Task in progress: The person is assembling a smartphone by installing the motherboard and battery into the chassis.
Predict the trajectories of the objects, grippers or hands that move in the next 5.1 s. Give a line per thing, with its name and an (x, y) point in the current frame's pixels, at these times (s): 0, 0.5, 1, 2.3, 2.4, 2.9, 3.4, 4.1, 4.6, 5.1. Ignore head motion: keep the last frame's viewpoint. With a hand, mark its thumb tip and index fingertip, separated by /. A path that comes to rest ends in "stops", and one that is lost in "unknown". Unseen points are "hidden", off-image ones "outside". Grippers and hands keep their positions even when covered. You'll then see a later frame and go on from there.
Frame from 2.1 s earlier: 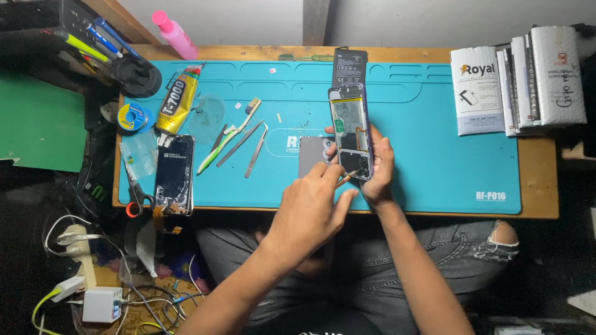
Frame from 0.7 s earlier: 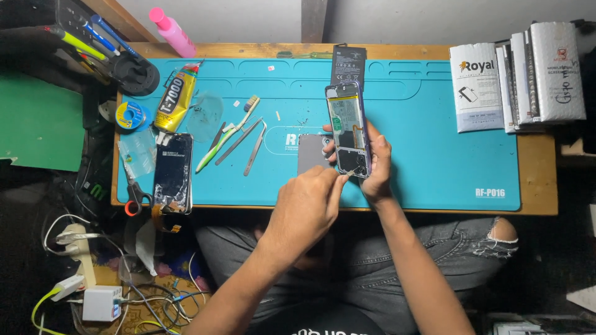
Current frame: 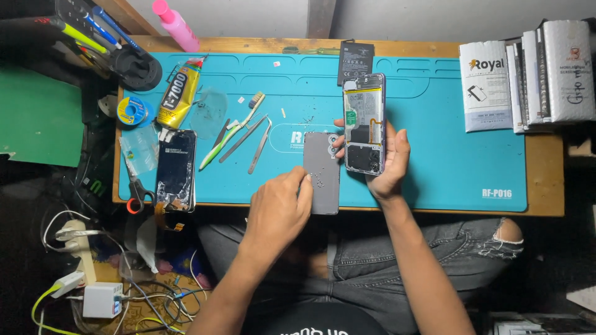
brass precision screwdriver: (326, 178) (310, 180) (320, 177) (332, 172) (327, 175) (326, 176) (318, 180) (307, 185) (320, 171) (323, 171)
left hand: (306, 177)/(307, 185) (312, 186)/(317, 170) (327, 175)/(331, 174) (333, 175)/(323, 185) (329, 181)/(326, 171) (329, 181)/(327, 175) (308, 186)/(312, 183) (308, 192)/(312, 174) (324, 171)/(331, 165) (334, 171)/(327, 166)

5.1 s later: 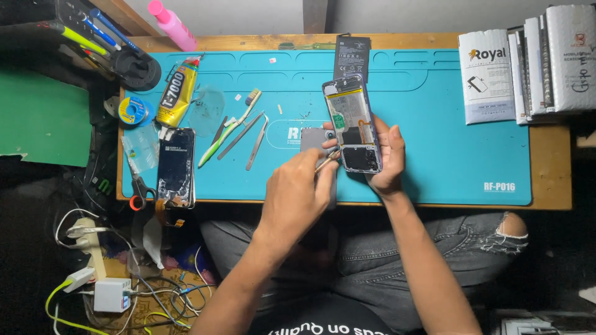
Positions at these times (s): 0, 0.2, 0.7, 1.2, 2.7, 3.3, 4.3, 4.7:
brass precision screwdriver: (320, 167) (330, 161) (324, 164) (321, 165) hidden (251, 150) (247, 140) (247, 141)
left hand: (331, 166)/(325, 162) (328, 162)/(320, 175) (328, 169)/(326, 164) (326, 168)/(323, 167) (305, 176)/(307, 178) (251, 162)/(249, 130) (248, 137)/(248, 128) (248, 137)/(248, 130)
right hand: (399, 125)/(355, 102) (396, 124)/(354, 102) (400, 125)/(354, 104) (399, 126)/(354, 103) (401, 122)/(356, 102) (400, 122)/(354, 105) (408, 117)/(361, 108) (408, 117)/(360, 107)

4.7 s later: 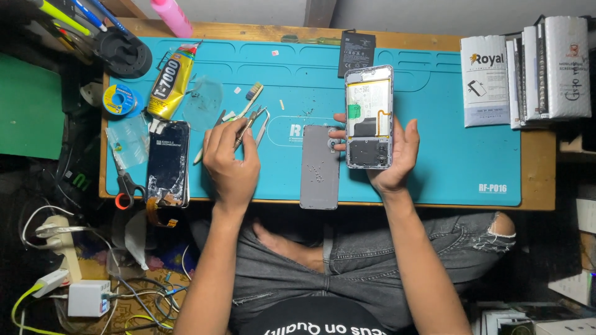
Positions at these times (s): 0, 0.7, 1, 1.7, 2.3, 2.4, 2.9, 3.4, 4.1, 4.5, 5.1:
open smartphone chassis: (369, 117) (367, 117) (366, 117) (365, 132) (341, 157) (343, 147) (355, 146) (348, 149) (351, 153) stops
left hand: (247, 129)/(248, 121) (246, 128)/(249, 120) (247, 128)/(249, 120) (265, 130)/(264, 121) (296, 150)/(297, 140) (300, 157)/(297, 148) (292, 163)/(295, 157) (302, 177)/(305, 173) (312, 192)/(313, 173) stops
right hand: (418, 118)/(369, 104) (393, 119)/(358, 101) (390, 119)/(357, 100) (407, 129)/(362, 120) (406, 172)/(356, 152) (374, 182)/(367, 158) (360, 151)/(360, 139) (353, 155)/(354, 150) (357, 161)/(357, 156) (361, 158)/(361, 150) (364, 157)/(363, 147)

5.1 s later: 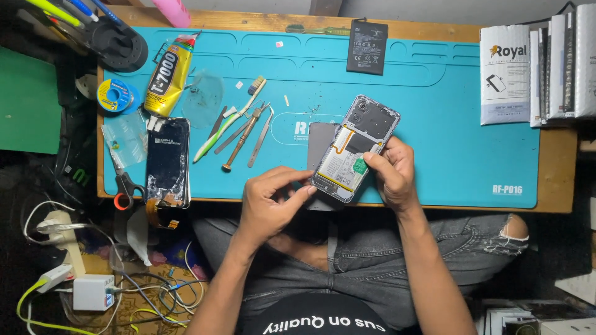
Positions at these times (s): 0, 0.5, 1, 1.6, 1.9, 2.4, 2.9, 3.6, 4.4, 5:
open smartphone chassis: (356, 149) (357, 148) (355, 147) (356, 148) (356, 150) (357, 151) (356, 151) (355, 151) (352, 154) (349, 164)
left hand: (311, 187)/(313, 174) (310, 186)/(313, 173) (307, 183)/(311, 172) (309, 184)/(313, 173) (310, 186)/(314, 175) (309, 187)/(314, 175) (309, 187)/(312, 175) (308, 186)/(311, 173) (309, 184)/(312, 168) (344, 166)/(353, 156)
right hand: (364, 155)/(363, 143) (364, 154)/(363, 142) (365, 154)/(363, 141) (366, 155)/(362, 140) (357, 158)/(360, 144) (356, 158)/(359, 144) (368, 142)/(361, 145) (360, 150)/(359, 144) (362, 142)/(352, 148) (371, 147)/(366, 163)

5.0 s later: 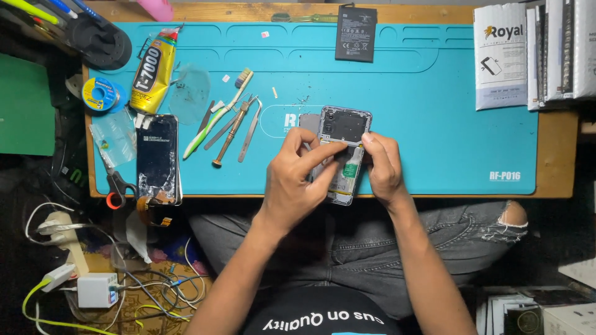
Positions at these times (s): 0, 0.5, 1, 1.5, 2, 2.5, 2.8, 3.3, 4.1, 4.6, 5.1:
open smartphone chassis: (342, 155) (340, 161) (338, 158) (342, 146) (347, 140) (345, 163) (337, 177) (333, 178) (326, 177) (331, 171) (333, 171)
left hand: (335, 158)/(343, 148) (337, 145)/(342, 141) (325, 143)/(324, 124) (316, 168)/(309, 151) (303, 165)/(306, 153) (306, 165)/(303, 147) (315, 178)/(302, 144) (306, 165)/(300, 150) (298, 170)/(289, 171) stops
right hand: (365, 136)/(360, 153) (357, 131)/(367, 166) (345, 142)/(356, 170) (360, 131)/(357, 155) (371, 130)/(360, 142) (354, 143)/(361, 165) (334, 158)/(349, 179) (325, 163)/(341, 179) (341, 156)/(321, 151) (372, 145)/(333, 144) (376, 141)/(335, 144)

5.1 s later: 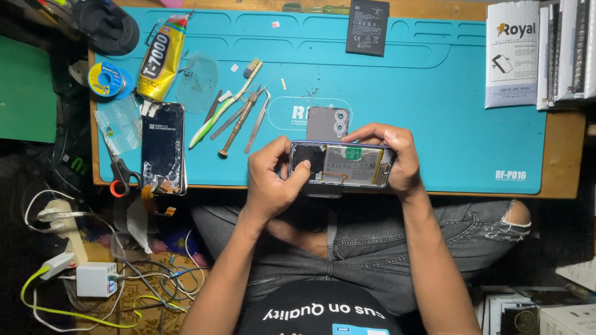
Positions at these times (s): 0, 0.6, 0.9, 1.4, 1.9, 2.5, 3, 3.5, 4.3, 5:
right hand: (387, 136)/(344, 137) (385, 134)/(346, 135) (384, 135)/(346, 135) (384, 134)/(348, 132) (381, 132)/(350, 131) (377, 133)/(350, 132) stops

